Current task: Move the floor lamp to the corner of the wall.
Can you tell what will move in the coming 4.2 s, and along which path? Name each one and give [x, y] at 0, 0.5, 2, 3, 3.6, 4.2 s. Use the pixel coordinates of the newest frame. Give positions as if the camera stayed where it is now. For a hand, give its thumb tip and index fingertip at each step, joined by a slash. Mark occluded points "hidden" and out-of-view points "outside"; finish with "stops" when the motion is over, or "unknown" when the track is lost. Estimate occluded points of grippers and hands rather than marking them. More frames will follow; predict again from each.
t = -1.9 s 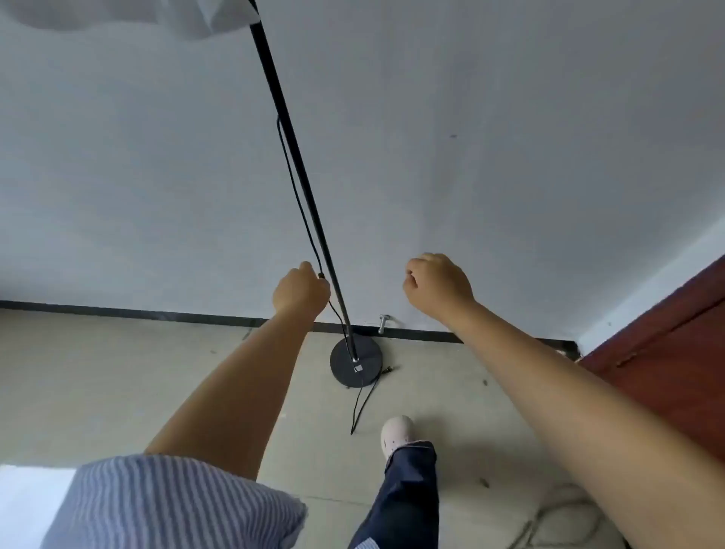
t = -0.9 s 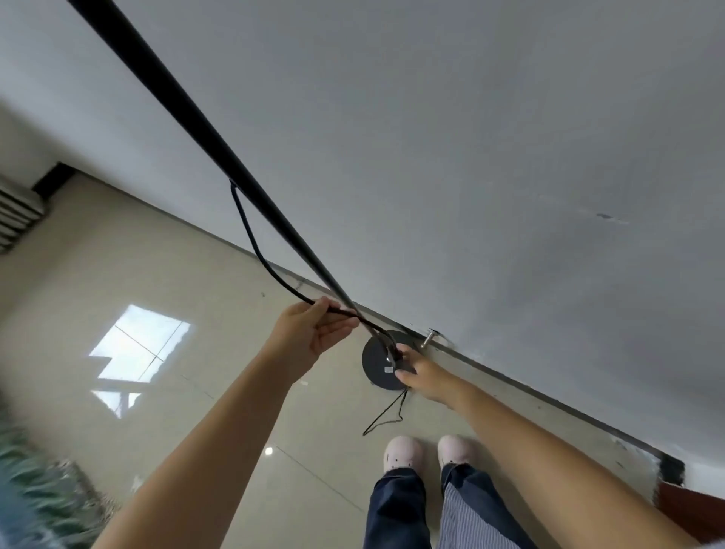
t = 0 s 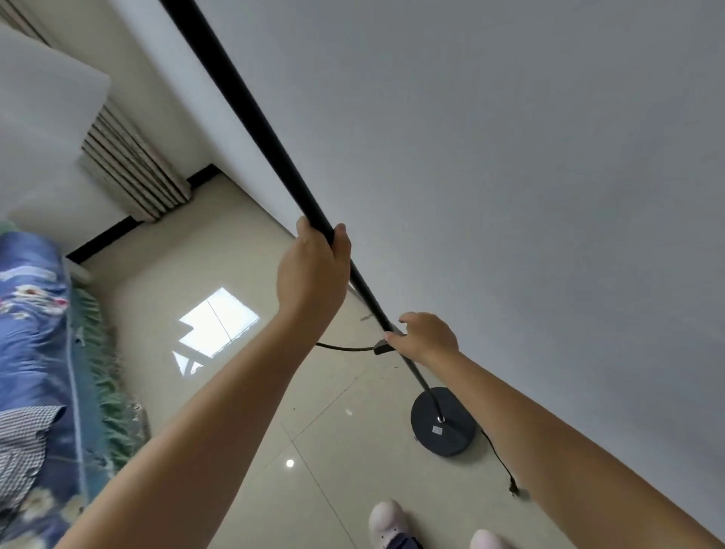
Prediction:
black floor lamp with white shade: [326, 232] [198, 250] [38, 109] [59, 80] [71, 76] [84, 72]
black power cord with switch and plug: [387, 346] [273, 344] [88, 159] [88, 116] [95, 106] [102, 98]
left hand: [331, 217]/[320, 238] [167, 234]/[161, 235] [8, 91]/[2, 92] [35, 64]/[32, 64] [46, 55]/[41, 56] [57, 45]/[49, 44]
right hand: [384, 331]/[398, 335] [276, 325]/[275, 329] [91, 149]/[83, 145] [87, 110]/[86, 107] [92, 99]/[94, 99] [97, 90]/[104, 92]

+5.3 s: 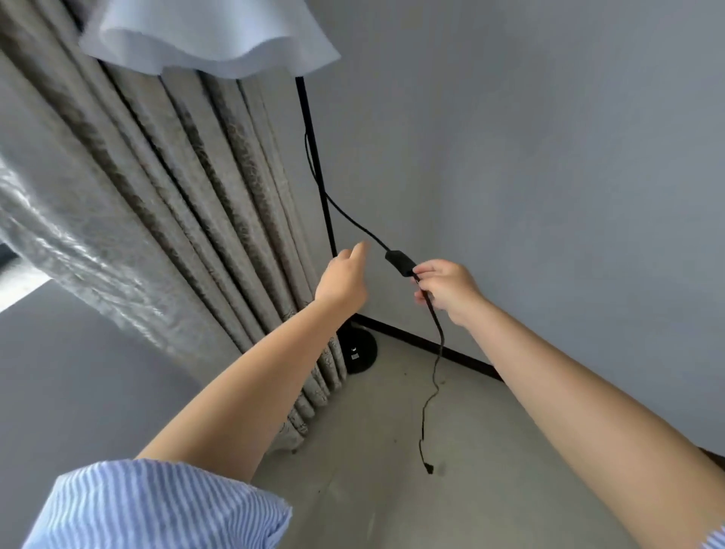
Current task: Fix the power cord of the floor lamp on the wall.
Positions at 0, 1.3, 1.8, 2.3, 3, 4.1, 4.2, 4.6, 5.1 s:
black power cord with switch and plug: [413, 275] [465, 295] [442, 266] [408, 274] [402, 272] [413, 272] [415, 274] [430, 288] [453, 292]
left hand: [344, 278]/[363, 241] [418, 293]/[404, 288] [422, 265]/[416, 270] [400, 267]/[396, 270] [392, 268]/[393, 269] [398, 266]/[402, 264] [400, 270]/[405, 266] [424, 283]/[420, 285] [450, 289]/[447, 288]
right hand: [425, 285]/[410, 273] [517, 311]/[527, 319] [463, 262]/[460, 270] [411, 274]/[409, 277] [409, 269]/[409, 270] [429, 276]/[429, 277] [427, 278]/[430, 279] [443, 298]/[442, 310] [468, 293]/[468, 296]

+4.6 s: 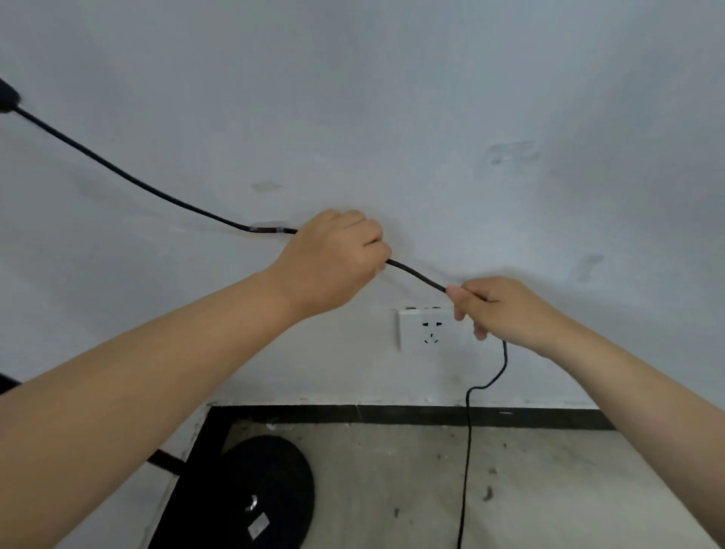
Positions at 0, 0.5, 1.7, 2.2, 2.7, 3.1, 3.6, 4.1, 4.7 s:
black power cord with switch and plug: [391, 263] [484, 234] [537, 150] [472, 160] [494, 150] [485, 150] [482, 144] [483, 120] [544, 316]
left hand: [368, 252]/[354, 264] [481, 224]/[455, 235] [519, 151]/[529, 136] [532, 217]/[545, 232] [516, 262]/[541, 272] [542, 268]/[559, 276] [600, 230]/[576, 246] [524, 249]/[528, 264] [399, 424]/[404, 415]
right hand: [445, 284]/[454, 323] [559, 210]/[565, 223] [631, 109]/[629, 113] [660, 256]/[672, 269] [583, 293]/[580, 302] [598, 290]/[594, 303] [599, 303]/[610, 319] [552, 327]/[543, 324] [483, 399]/[479, 410]

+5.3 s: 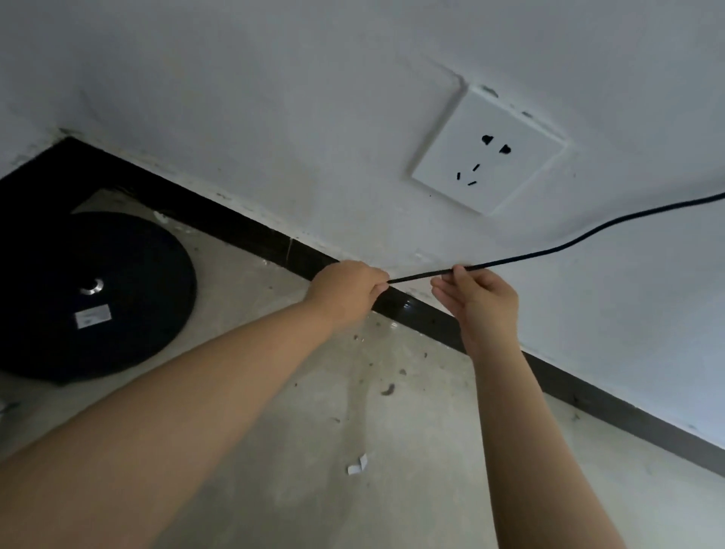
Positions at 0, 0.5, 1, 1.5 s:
black power cord with switch and plug: [555, 249] [553, 252] [567, 270] [591, 270]
left hand: [381, 278]/[375, 289] [364, 270]/[372, 280] [381, 251]/[380, 240] [396, 275]/[382, 234]
right hand: [454, 268]/[447, 276] [458, 264]/[449, 272] [488, 291]/[481, 294] [427, 322]/[419, 330]

